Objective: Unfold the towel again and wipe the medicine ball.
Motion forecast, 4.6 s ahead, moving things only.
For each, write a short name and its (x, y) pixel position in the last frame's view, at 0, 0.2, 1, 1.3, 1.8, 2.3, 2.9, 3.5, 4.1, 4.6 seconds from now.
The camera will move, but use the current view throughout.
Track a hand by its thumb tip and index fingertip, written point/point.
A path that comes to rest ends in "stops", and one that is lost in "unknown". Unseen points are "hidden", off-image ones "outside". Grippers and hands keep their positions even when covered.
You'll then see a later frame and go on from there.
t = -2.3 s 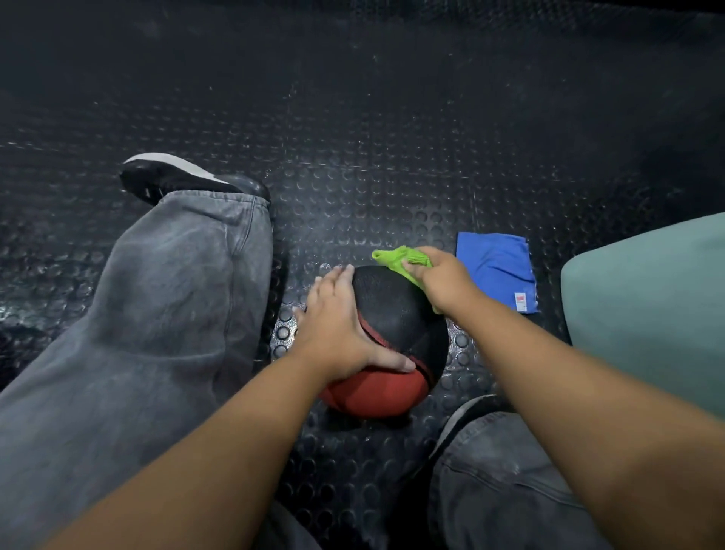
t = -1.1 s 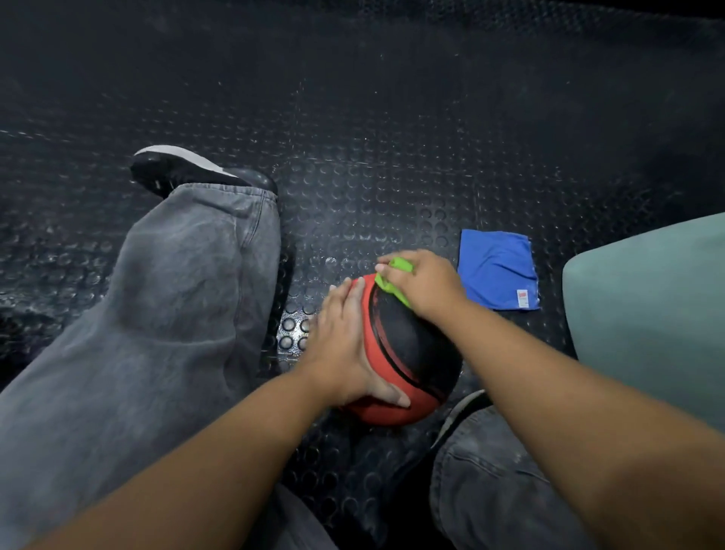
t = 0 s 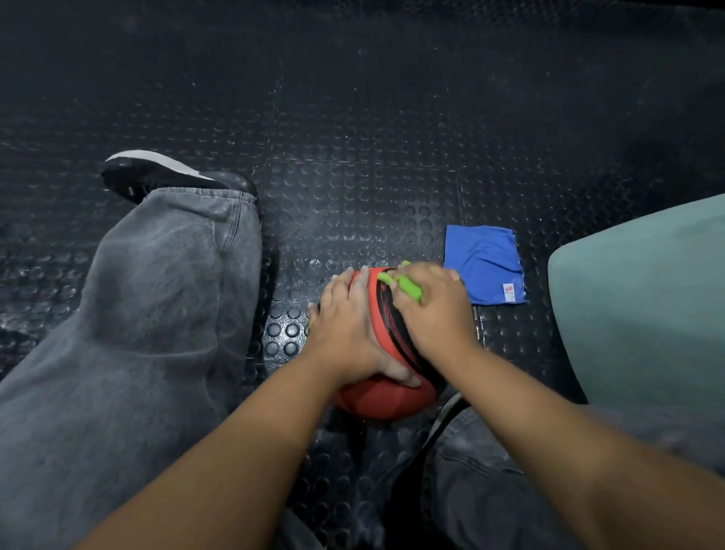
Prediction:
red and black medicine ball: (389, 344) (389, 340) (391, 350) (386, 346) (389, 350) (386, 336) (383, 346) (363, 364) (371, 345) (355, 359)
green towel: (404, 285) (403, 302) (407, 278) (392, 282) (392, 265) (402, 305) (384, 281) (429, 340) (399, 287) (426, 343)
left hand: (420, 379)/(361, 259) (422, 374)/(361, 257) (419, 399)/(360, 273) (419, 384)/(356, 266) (417, 394)/(354, 275) (413, 348)/(354, 255) (409, 382)/(348, 268) (345, 438)/(321, 292) (378, 395)/(312, 285) (332, 302)/(317, 310)
right hand: (391, 283)/(389, 277) (390, 300)/(381, 288) (392, 275)/(391, 271) (378, 280)/(371, 276) (374, 266)/(377, 271) (392, 321)/(371, 299) (377, 276)/(365, 274) (412, 315)/(405, 328) (398, 272)/(393, 269) (414, 309)/(403, 322)

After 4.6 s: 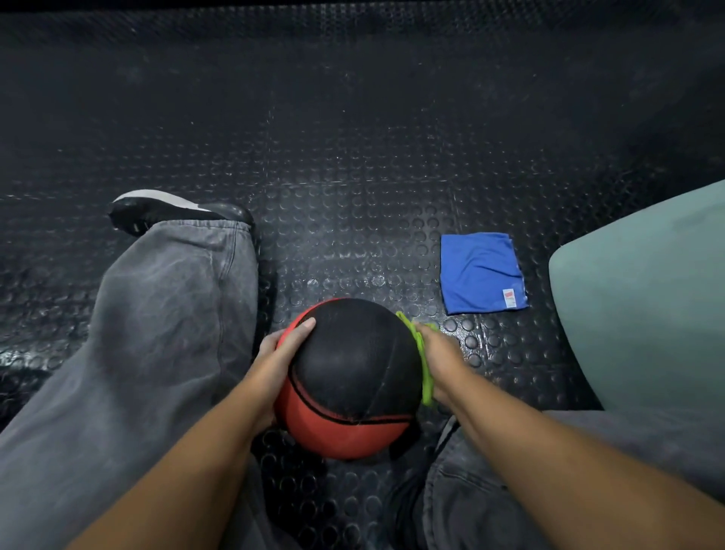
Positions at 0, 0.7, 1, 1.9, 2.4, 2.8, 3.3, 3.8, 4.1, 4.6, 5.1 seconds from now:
red and black medicine ball: (350, 378) (364, 329) (365, 324) (377, 351) (382, 347) (377, 344) (357, 345) (378, 332) (402, 325) (409, 320) (408, 315)
green towel: (423, 356) (337, 313) (389, 275) (418, 293) (391, 279) (414, 289) (425, 316) (405, 277) (435, 262) (470, 289) (391, 280)
left hand: (319, 323)/(311, 331) (361, 359)/(309, 281) (379, 369)/(312, 276) (372, 421)/(332, 293) (378, 418)/(344, 289) (361, 415)/(336, 287) (333, 415)/(302, 291) (367, 395)/(329, 282) (428, 369)/(367, 264) (416, 371)/(372, 261) (438, 343)/(390, 262)
right hand: (407, 323)/(399, 336) (322, 347)/(311, 326) (382, 267)/(381, 261) (399, 271)/(403, 275) (382, 277)/(382, 277) (397, 271)/(402, 272) (411, 284)/(406, 291) (386, 262)/(387, 259) (434, 252)/(430, 257) (454, 261)/(456, 282) (381, 297)/(381, 286)

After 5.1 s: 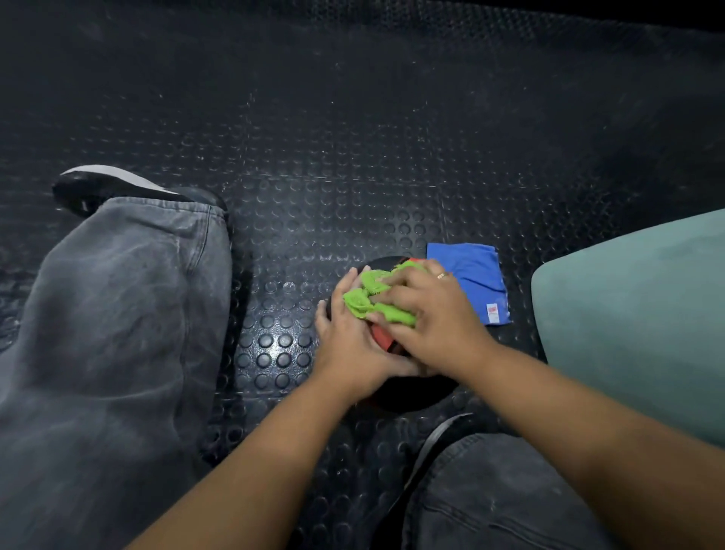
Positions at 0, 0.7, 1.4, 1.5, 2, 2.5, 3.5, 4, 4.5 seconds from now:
red and black medicine ball: (398, 333) (411, 341) (427, 344) (425, 341) (417, 341) (420, 354) (421, 335) (404, 370) (368, 364)
green towel: (382, 295) (474, 290) (434, 258) (428, 259) (430, 291) (415, 272) (463, 283) (400, 304) (423, 308)
left hand: (431, 369)/(379, 273) (451, 392)/(377, 277) (452, 410)/(408, 280) (450, 403)/(396, 275) (431, 348)/(387, 270) (440, 430)/(385, 300) (444, 370)/(368, 274) (439, 401)/(376, 280) (372, 395)/(316, 294)
right hand: (371, 314)/(370, 301) (449, 264)/(461, 266) (426, 253)/(439, 261) (422, 246)/(429, 250) (405, 322)/(420, 284) (399, 271)/(410, 269) (463, 290)/(461, 278) (385, 315)/(386, 286) (417, 292)/(415, 292)

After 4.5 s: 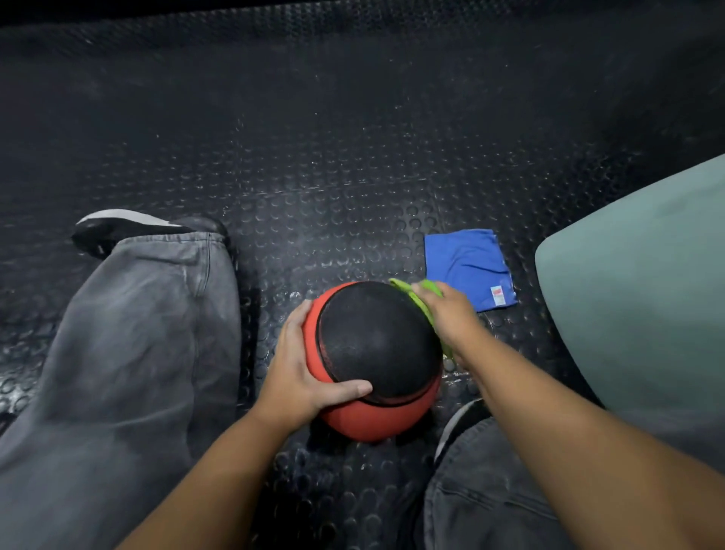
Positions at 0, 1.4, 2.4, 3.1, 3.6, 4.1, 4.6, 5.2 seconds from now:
red and black medicine ball: (372, 361) (386, 367) (382, 350) (358, 311) (364, 298) (340, 302) (339, 288) (328, 268)
green towel: (421, 301) (391, 286) (408, 273) (372, 267) (387, 228) (388, 262) (369, 243) (357, 246)
left hand: (372, 389)/(314, 300) (399, 404)/(341, 298) (395, 352)/(331, 289) (349, 243)/(352, 231) (327, 247)/(325, 234) (272, 270)/(278, 258) (344, 244)/(346, 221) (317, 202)/(308, 196)
right hand: (412, 285)/(413, 286) (380, 283)/(387, 285) (398, 265)/(404, 269) (355, 282)/(351, 263) (388, 223)/(380, 224) (391, 239)/(381, 235) (359, 224)/(353, 222) (344, 249)/(350, 233)

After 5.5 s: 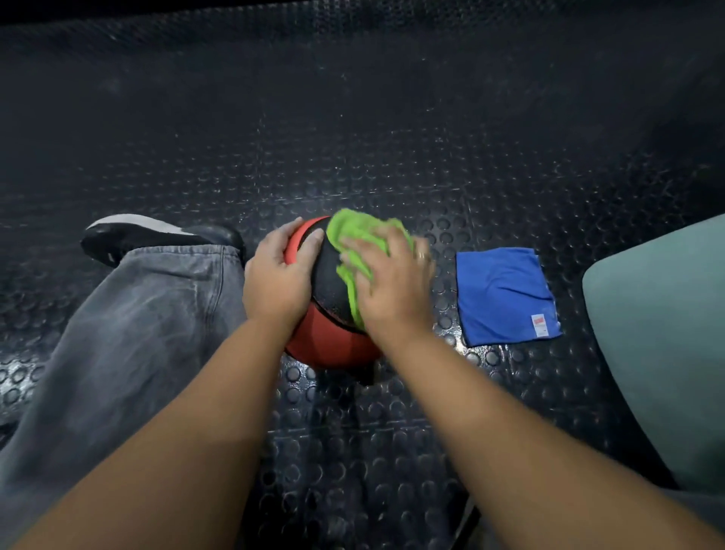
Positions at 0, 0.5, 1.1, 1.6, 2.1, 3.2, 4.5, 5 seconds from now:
red and black medicine ball: (339, 291) (336, 284) (339, 300) (330, 312) (337, 337) (339, 356) (337, 369) (342, 384)
green towel: (362, 253) (333, 290) (350, 225) (409, 303) (384, 264) (373, 305) (336, 319) (397, 307)
left hand: (316, 231)/(306, 220) (312, 208)/(311, 209) (306, 242)/(306, 228) (306, 226)/(303, 222) (309, 310)/(288, 278) (285, 292)/(281, 283) (285, 322)/(284, 291) (293, 347)/(291, 310)
right hand: (355, 257)/(346, 238) (331, 333)/(311, 289) (335, 218)/(343, 221) (402, 294)/(405, 275) (377, 246)/(384, 247) (375, 305)/(366, 294) (338, 331)/(312, 318) (390, 297)/(381, 295)

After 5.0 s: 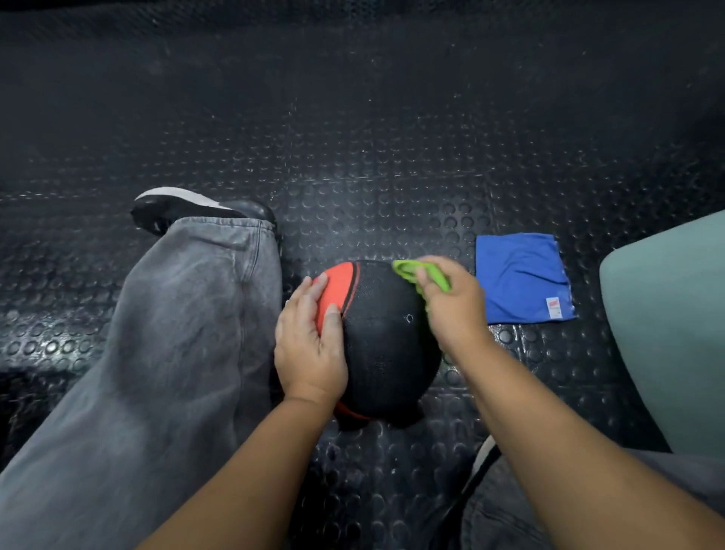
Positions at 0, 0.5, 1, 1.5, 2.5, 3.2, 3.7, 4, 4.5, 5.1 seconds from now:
red and black medicine ball: (368, 340) (389, 359) (380, 352) (388, 362) (381, 386) (384, 366) (360, 367) (385, 333) (381, 341) (385, 342)
green towel: (421, 274) (425, 280) (413, 295) (412, 287) (400, 330) (399, 330) (440, 385) (461, 336) (382, 292) (451, 312)
left hand: (327, 304)/(325, 274) (379, 340)/(365, 295) (371, 324)/(345, 283) (393, 347)/(360, 299) (340, 328)/(340, 313) (348, 303)/(352, 283) (307, 300)/(321, 316) (322, 283)/(323, 282) (350, 325)/(321, 288) (335, 286)/(336, 282)
right hand: (415, 265)/(407, 263) (402, 270)/(414, 263) (419, 300)/(398, 284) (409, 287)/(397, 281) (411, 335)/(379, 325) (389, 312)/(369, 297) (433, 346)/(410, 355) (458, 291)/(446, 295) (388, 302)/(364, 287) (433, 278)/(431, 269)

